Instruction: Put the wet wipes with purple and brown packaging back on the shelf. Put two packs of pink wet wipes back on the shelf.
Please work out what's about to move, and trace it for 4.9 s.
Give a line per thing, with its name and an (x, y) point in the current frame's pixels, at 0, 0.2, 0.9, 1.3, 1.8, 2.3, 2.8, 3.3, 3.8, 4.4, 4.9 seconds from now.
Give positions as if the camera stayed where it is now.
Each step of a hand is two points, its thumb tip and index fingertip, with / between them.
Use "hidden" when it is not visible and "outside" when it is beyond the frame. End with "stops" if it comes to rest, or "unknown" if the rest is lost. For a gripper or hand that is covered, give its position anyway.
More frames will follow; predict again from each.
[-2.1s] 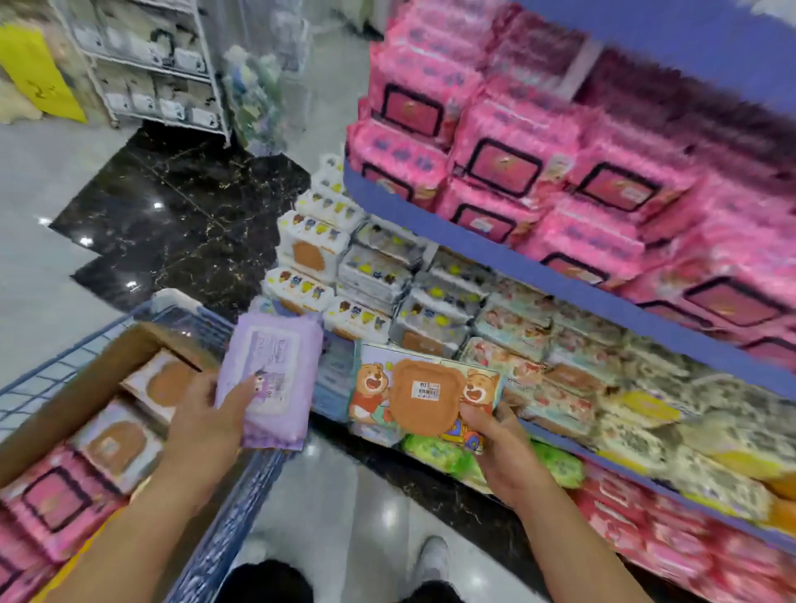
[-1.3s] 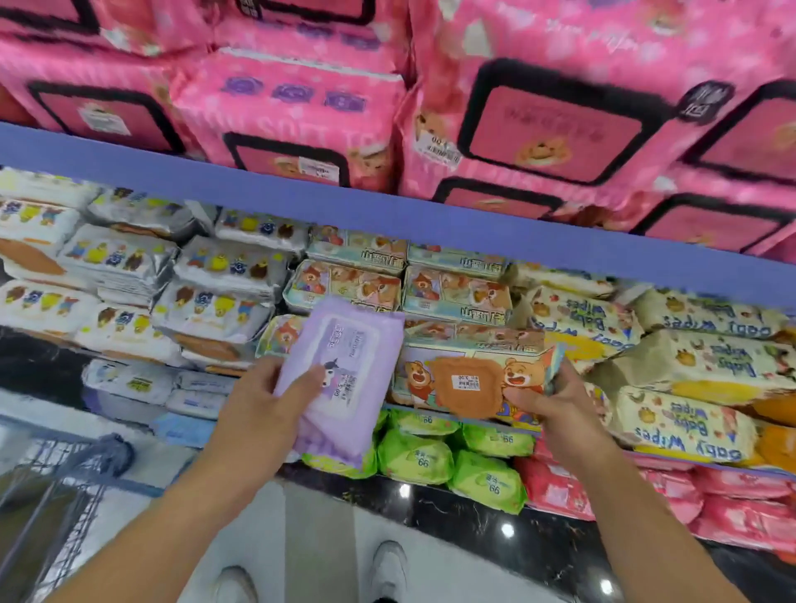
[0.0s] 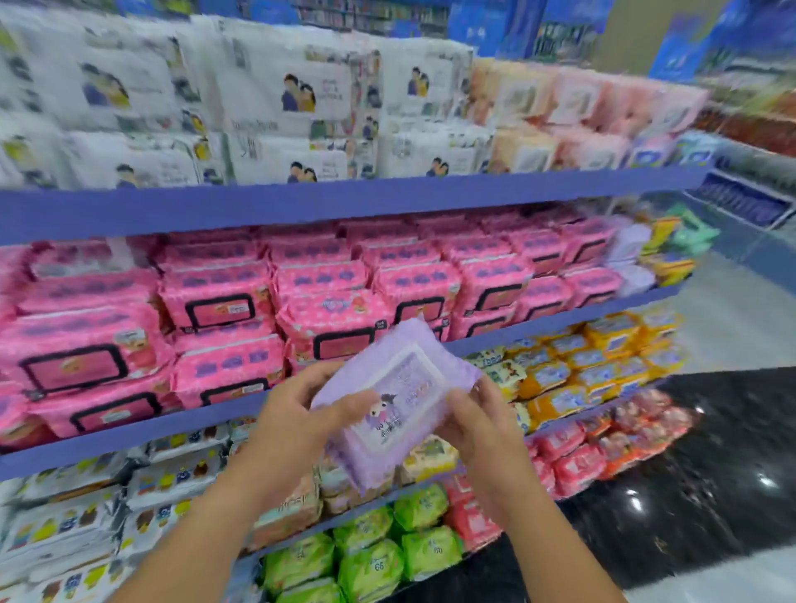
purple wet wipes pack: (398, 400) (494, 338) (731, 244) (704, 232) (672, 236) (690, 233) (717, 231) hidden hidden hidden hidden
left hand: (375, 403)/(371, 384) (472, 343)/(460, 304) (721, 240)/(676, 214) (688, 232)/(666, 218) (650, 249)/(636, 236) (664, 253)/(627, 232) (688, 288)/(629, 275) (597, 574)/(522, 599) unknown
right hand: (441, 402)/(437, 378) (519, 368)/(519, 335) (725, 267)/(721, 250) (697, 256)/(695, 238) (652, 260)/(651, 249) (667, 259)/(656, 240) (695, 264)/(658, 242) (592, 440)/(512, 420) outside unknown

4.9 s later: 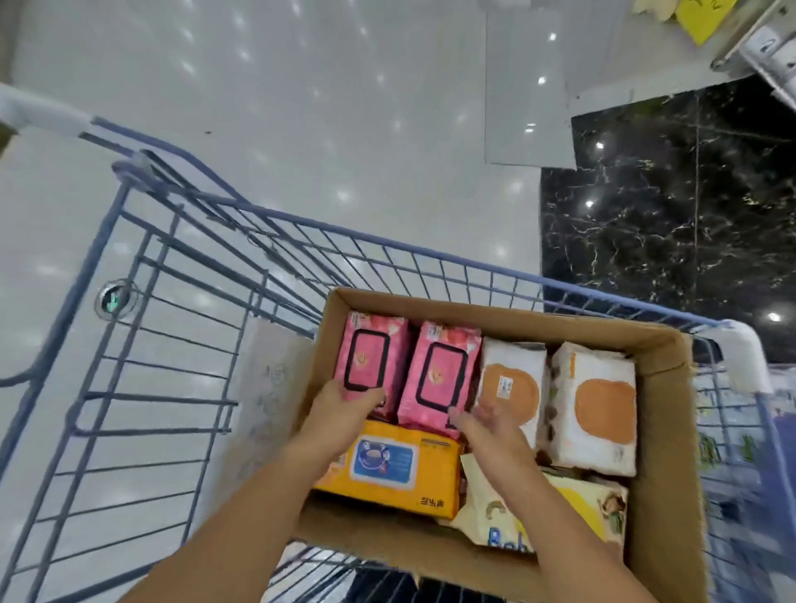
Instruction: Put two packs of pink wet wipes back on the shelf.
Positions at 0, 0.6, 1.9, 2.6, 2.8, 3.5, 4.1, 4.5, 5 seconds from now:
pink wet wipes pack with black-rimmed lid: (371, 358) (378, 355) (409, 395) (476, 504) hidden hidden hidden hidden hidden
pink wet wipes pack with black-rimmed lid: (442, 375) (440, 372) (535, 435) outside hidden hidden hidden hidden hidden
left hand: (382, 390)/(358, 382) (399, 399)/(357, 379) (419, 361)/(406, 363) outside/(437, 381) unknown
right hand: (449, 405)/(457, 393) (412, 401)/(455, 395) (564, 476)/(574, 419) unknown

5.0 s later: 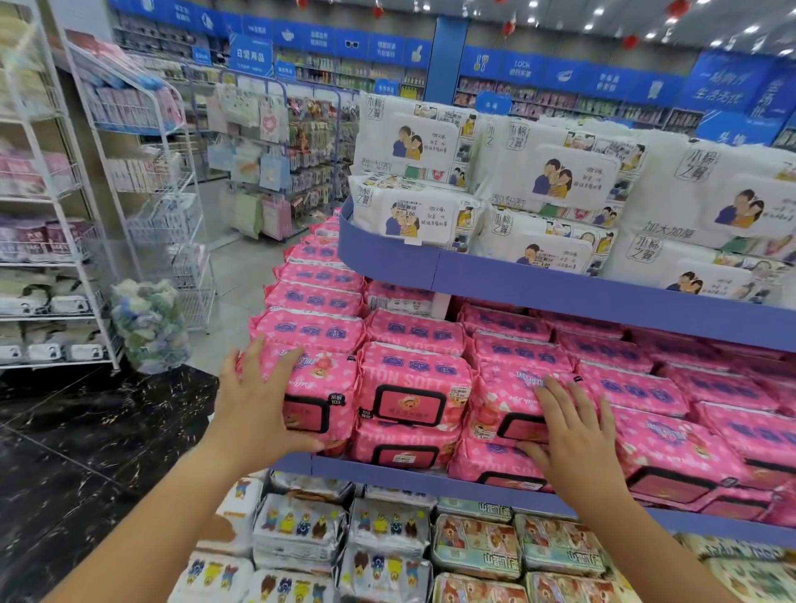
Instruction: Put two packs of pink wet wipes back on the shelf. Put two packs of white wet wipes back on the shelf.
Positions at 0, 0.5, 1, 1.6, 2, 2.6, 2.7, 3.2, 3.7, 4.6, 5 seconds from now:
white wet wipes pack with tan lid: outside outside outside outside outside outside outside outside outside outside (208, 556)
left hand: (326, 448)/(298, 362) (319, 442)/(292, 363) (344, 429)/(300, 339) outside outside outside outside outside outside outside outside
right hand: (521, 432)/(539, 404) (527, 456)/(540, 401) (493, 444)/(508, 383) outside/(201, 557) outside outside outside outside outside outside (200, 576)/(224, 535)

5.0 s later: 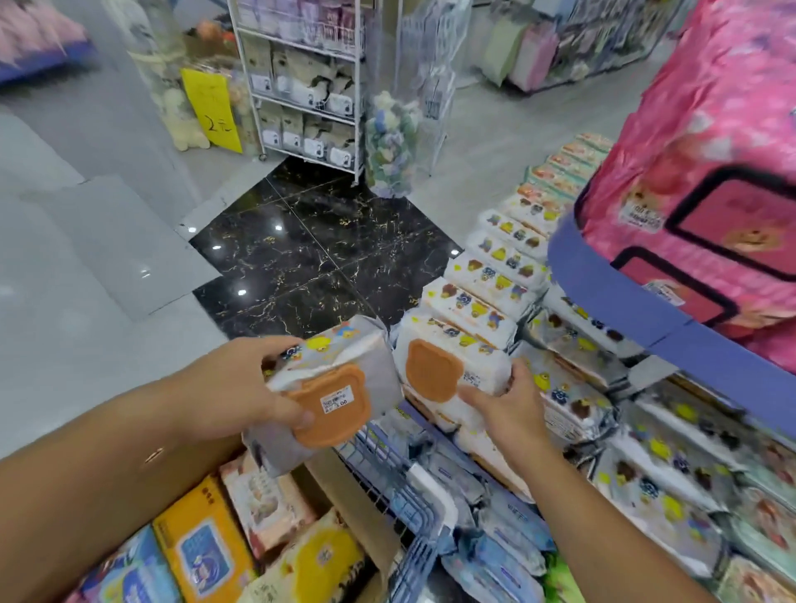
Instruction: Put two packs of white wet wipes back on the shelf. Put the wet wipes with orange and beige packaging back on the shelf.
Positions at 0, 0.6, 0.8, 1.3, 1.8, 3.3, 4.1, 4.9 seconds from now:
silvery white wet wipes pack with tan lid: (326, 395) (338, 390) (360, 398) (545, 445) (533, 440) hidden hidden hidden
white wet wipes pack with tan lid: (450, 367) (450, 360) (453, 361) (438, 357) stops
beige Baby Wipes pack with yellow lid: (311, 566) (311, 566) (311, 566) hidden hidden (312, 597) (263, 530) (239, 523)
left hand: (315, 419)/(324, 362) (326, 415)/(340, 360) (351, 421)/(367, 361) (521, 469)/(559, 400) (497, 441)/(542, 399) outside outside outside
right hand: (458, 382)/(484, 357) (460, 398)/(486, 368) (459, 401)/(479, 372) (568, 501)/(585, 409) (540, 476)/(572, 433) outside/(194, 601) (194, 536)/(195, 479) (202, 556)/(227, 534)

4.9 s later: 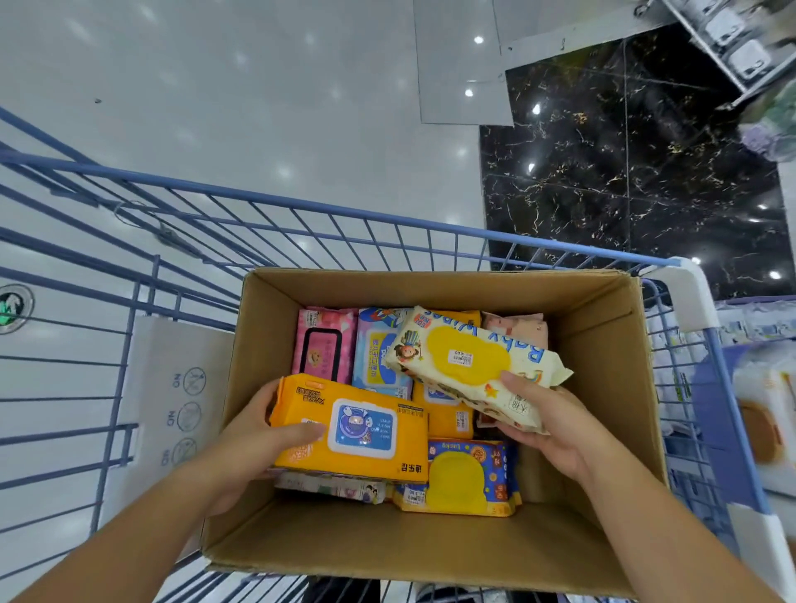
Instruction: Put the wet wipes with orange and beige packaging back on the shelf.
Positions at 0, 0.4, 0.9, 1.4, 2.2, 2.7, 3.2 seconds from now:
orange wet wipes pack with blue label: (354, 429) (355, 427) (347, 433) (367, 428) (398, 418) (380, 412) (474, 470)
beige Baby Wipes pack with yellow lid: (475, 364) (542, 373) (483, 396) (498, 393) (522, 379) (539, 380) outside
left hand: (327, 429)/(301, 382) (330, 427)/(296, 381) (327, 436)/(303, 381) (402, 445)/(424, 417) (355, 406)/(343, 403) (366, 419)/(342, 389) (454, 528)/(423, 387)
right hand: (496, 384)/(500, 377) (558, 360)/(539, 321) (504, 428)/(549, 401) (529, 416)/(525, 405) (558, 400)/(553, 394) (596, 412)/(580, 402) unknown

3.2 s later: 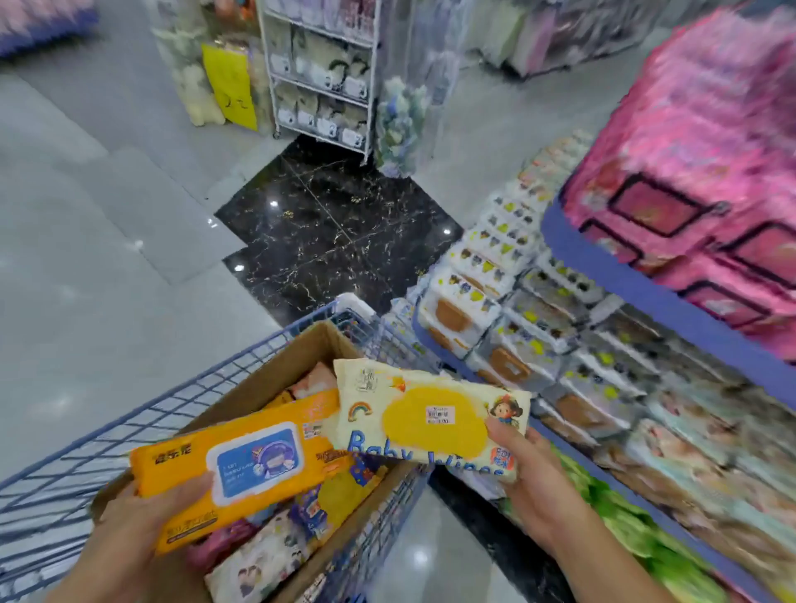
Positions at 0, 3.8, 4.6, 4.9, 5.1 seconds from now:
orange wet wipes pack with blue label: (246, 468) outside outside outside outside
left hand: (226, 486)/(217, 459) outside outside outside outside
right hand: (483, 426)/(473, 417) outside outside outside outside

